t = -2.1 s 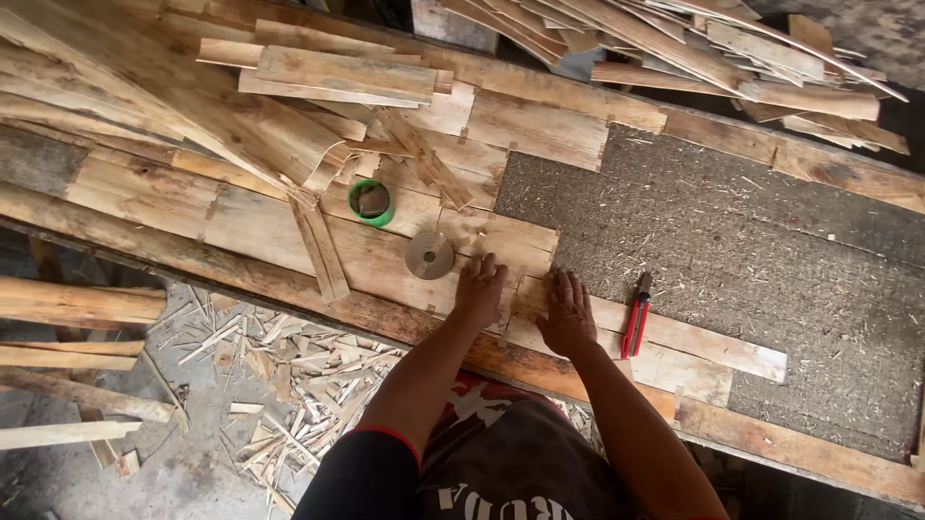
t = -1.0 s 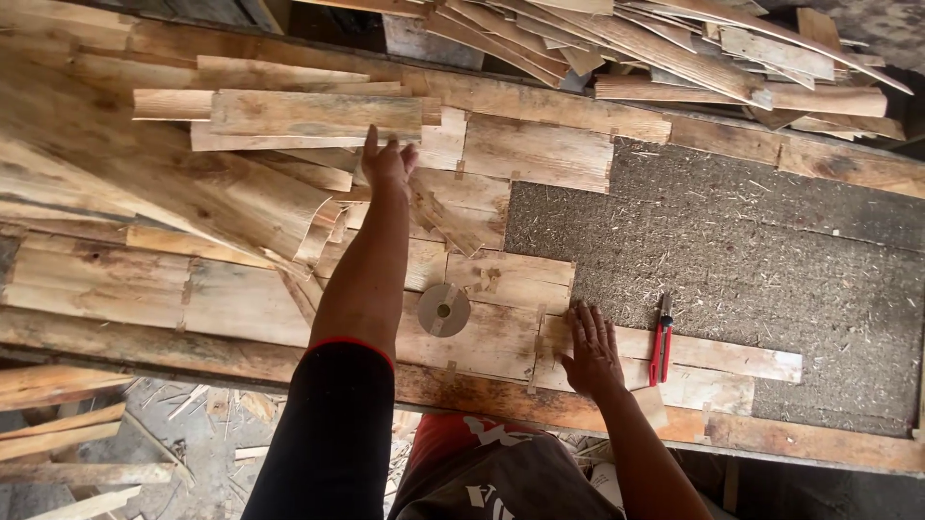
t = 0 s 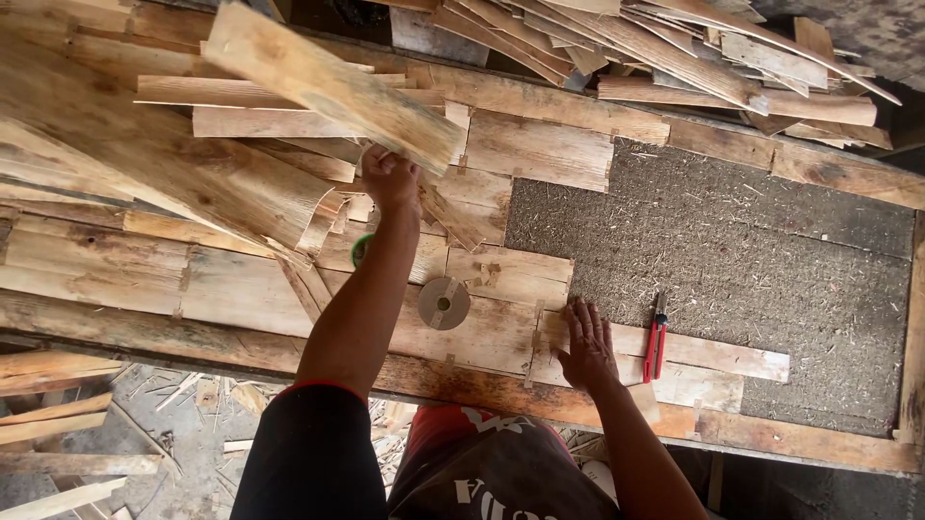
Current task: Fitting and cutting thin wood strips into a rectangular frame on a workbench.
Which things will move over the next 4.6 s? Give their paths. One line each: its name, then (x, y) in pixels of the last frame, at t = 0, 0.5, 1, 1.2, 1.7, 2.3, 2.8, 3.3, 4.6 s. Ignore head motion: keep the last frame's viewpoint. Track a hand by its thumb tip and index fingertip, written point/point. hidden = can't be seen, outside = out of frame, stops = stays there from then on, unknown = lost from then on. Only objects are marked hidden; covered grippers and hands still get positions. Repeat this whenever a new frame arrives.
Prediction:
short grey-stained wood strip: (335, 87) (488, 185) (531, 259) (529, 270) (509, 283) (524, 271) (491, 234) (491, 247) (489, 227)
stack of large veneer sheets: (152, 144) (152, 144) (152, 144) (152, 144) (152, 144) (152, 144) (152, 144) (144, 218) (225, 166)
left hand: (408, 151)/(391, 145) (492, 268)/(488, 252) (511, 277)/(511, 273) (512, 286)/(511, 290) (498, 305)/(490, 312) (340, 290)/(349, 291) (268, 269)/(269, 296) (251, 256)/(235, 263) (238, 221)/(210, 228)
right hand: (551, 348)/(571, 302) (560, 314)/(561, 296) (547, 341)/(538, 341) (547, 351)/(539, 349) (537, 360)/(528, 363) (552, 341)/(544, 338) (524, 299)/(523, 296) (530, 309)/(538, 290) (528, 318)/(535, 303)

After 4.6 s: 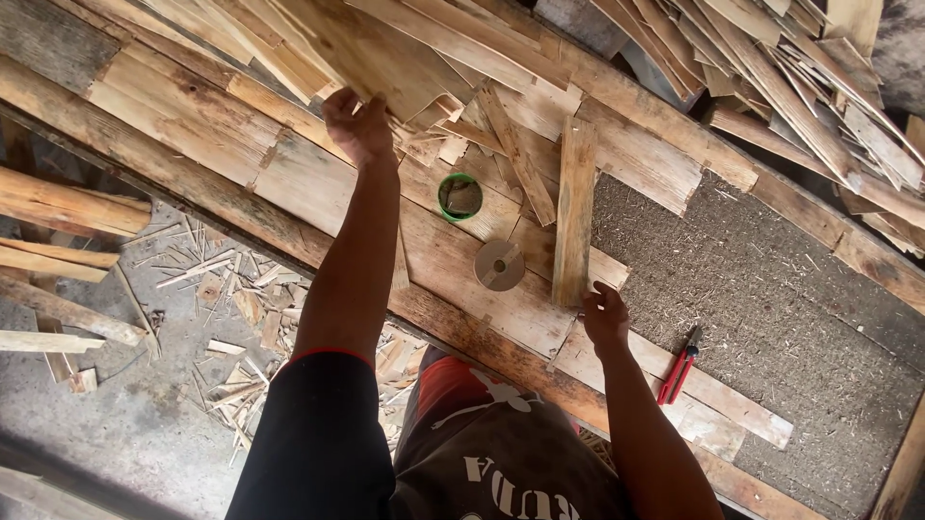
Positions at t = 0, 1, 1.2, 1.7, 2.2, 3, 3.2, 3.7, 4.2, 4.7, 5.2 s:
wide brown wood strip: hidden hidden hidden hidden hidden outside outside (212, 38) (246, 36) (211, 80) (135, 65)
stack of large veneer sheets: (369, 51) (329, 65) (329, 65) (329, 65) (321, 54) (313, 29) (309, 27) (326, 25) (332, 26) (322, 28) outside
left hand: (379, 93)/(352, 90) (374, 303)/(367, 302) (362, 297)/(356, 296) (352, 220)/(347, 220) (275, 140)/(275, 142) (284, 65)/(245, 29) (269, 74)/(248, 41) (298, 167)/(290, 146) (314, 123)/(266, 124) (300, 161)/(298, 156) (293, 170)/(285, 171)
right hand: (586, 293)/(594, 284) (572, 348)/(569, 327) (538, 331)/(532, 308) (405, 180)/(401, 124) (406, 133)/(390, 103) (404, 96)/(384, 60) (404, 92)/(383, 56) (418, 97)/(393, 59) (422, 103)/(406, 74) (404, 111)/(397, 88) (297, 179)/(306, 112)

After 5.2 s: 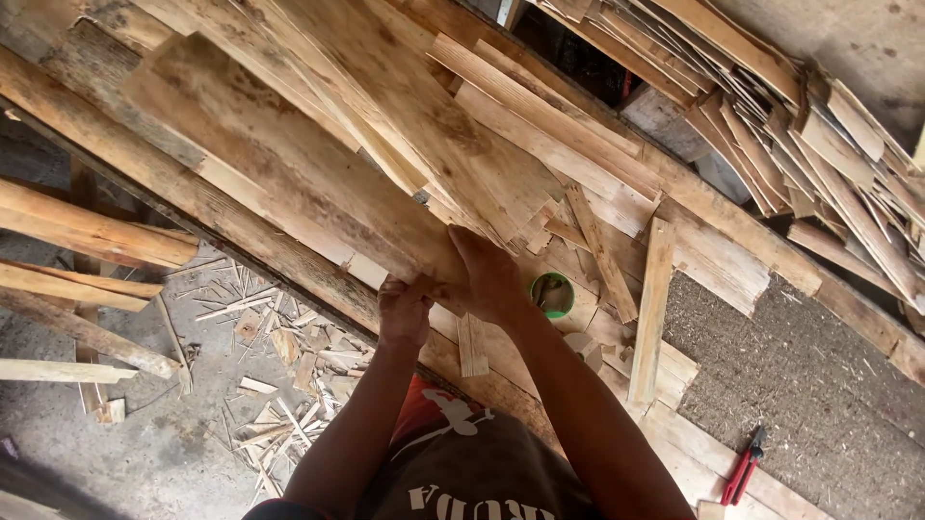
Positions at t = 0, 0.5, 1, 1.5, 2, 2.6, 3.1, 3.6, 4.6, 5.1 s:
long pale wood strip with dark knots: hidden (513, 130) (713, 298) (884, 423) (912, 370) (887, 348) (886, 347) (884, 363) stops
wide brown wood strip: (296, 166) (383, 128) (397, 131) (411, 171) stops
red utility knife: (744, 467) (744, 467) (744, 467) (744, 467) (744, 467) (744, 467) (744, 467) (744, 467) (744, 449) (752, 442)
left hand: (424, 271)/(417, 272) (463, 230)/(454, 219) (451, 208)/(438, 203) (434, 252)/(407, 245) (397, 356)/(365, 354) (380, 375)/(365, 376) (391, 384)/(386, 383) (436, 370)/(430, 362) (459, 382)/(452, 388) (494, 406)/(485, 413)
right hand: (437, 291)/(453, 226) (532, 294)/(585, 247) (627, 402)/(632, 387) (745, 391)/(759, 396) (814, 315)/(813, 318) (805, 301)/(804, 302) (798, 302)/(786, 303) (821, 405)/(811, 403) (722, 467)/(737, 469) (746, 448)/(756, 458)

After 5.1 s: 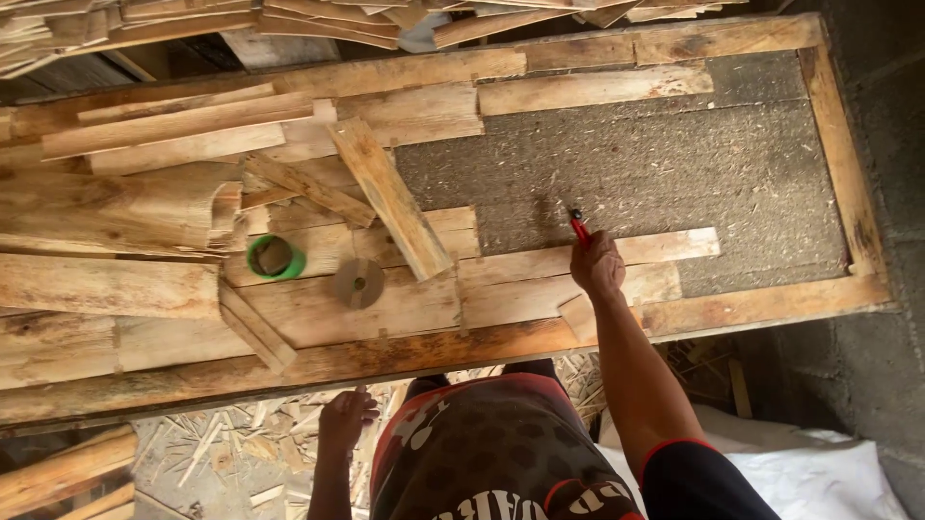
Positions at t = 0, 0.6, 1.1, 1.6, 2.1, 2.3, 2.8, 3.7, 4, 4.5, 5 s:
long pale wood strip with dark knots: (596, 88) (596, 88) (596, 88) (596, 88) (576, 83) (595, 73) (612, 59) (585, 90) (573, 84) (570, 69) (569, 65)
left hand: (363, 388)/(369, 398) (483, 317)/(481, 320) (503, 248)/(491, 244) (468, 137)/(465, 135) (465, 120)/(457, 118) (484, 124)/(480, 125) (479, 113)/(477, 103) (449, 136)/(446, 101) (454, 134)/(452, 97) (448, 146)/(457, 101) (450, 143)/(460, 100)
right hand: (576, 240)/(591, 240) (588, 246)/(591, 226) (632, 182)/(632, 180) (644, 130)/(642, 95) (650, 123)/(642, 97) (645, 104)/(645, 63) (686, 69)/(667, 81) (596, 109)/(596, 107) (589, 103)/(587, 104) (585, 91)/(579, 99) (666, 87)/(698, 58)

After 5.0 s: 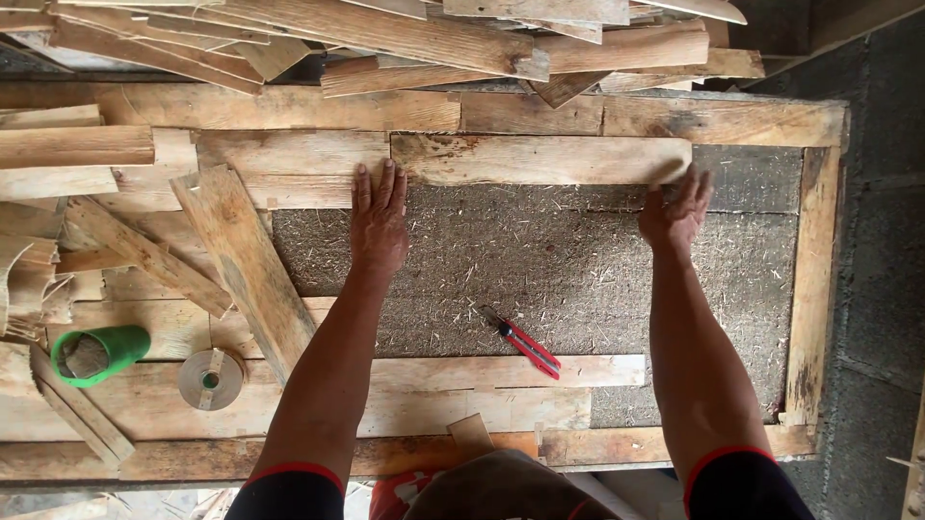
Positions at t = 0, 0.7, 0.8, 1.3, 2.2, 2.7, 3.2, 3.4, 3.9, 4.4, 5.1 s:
left hand: (385, 218)/(400, 168) (392, 214)/(402, 166) (389, 215)/(401, 167) (385, 221)/(398, 169) (387, 212)/(398, 173) (396, 174)/(392, 138) (384, 157)/(392, 135) (384, 159)/(393, 137) (383, 161)/(393, 138) (396, 164)/(404, 148) (512, 188)/(519, 157)
right hand: (662, 181)/(707, 157) (646, 189)/(680, 167) (646, 188)/(680, 165) (649, 189)/(679, 168) (646, 190)/(679, 169) stops

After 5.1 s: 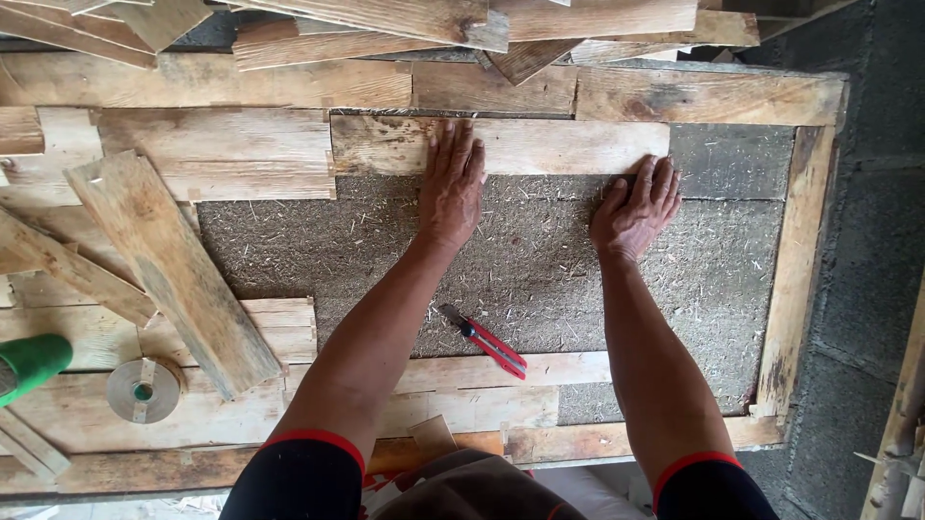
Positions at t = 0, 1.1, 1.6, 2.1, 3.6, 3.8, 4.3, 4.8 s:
red utility knife: (486, 344) (486, 344) (486, 344) (486, 344) (587, 179) (578, 166) stops
left hand: (473, 169)/(480, 133) (471, 172)/(489, 133) (536, 190)/(520, 139) (527, 185)/(515, 139) (536, 189)/(531, 146) stops
right hand: (623, 179)/(655, 154) (621, 178)/(653, 156) (631, 180)/(656, 159) (639, 196)/(660, 184) (591, 193)/(595, 165) (583, 184)/(589, 154) (581, 189)/(586, 155) (592, 183)/(582, 151)

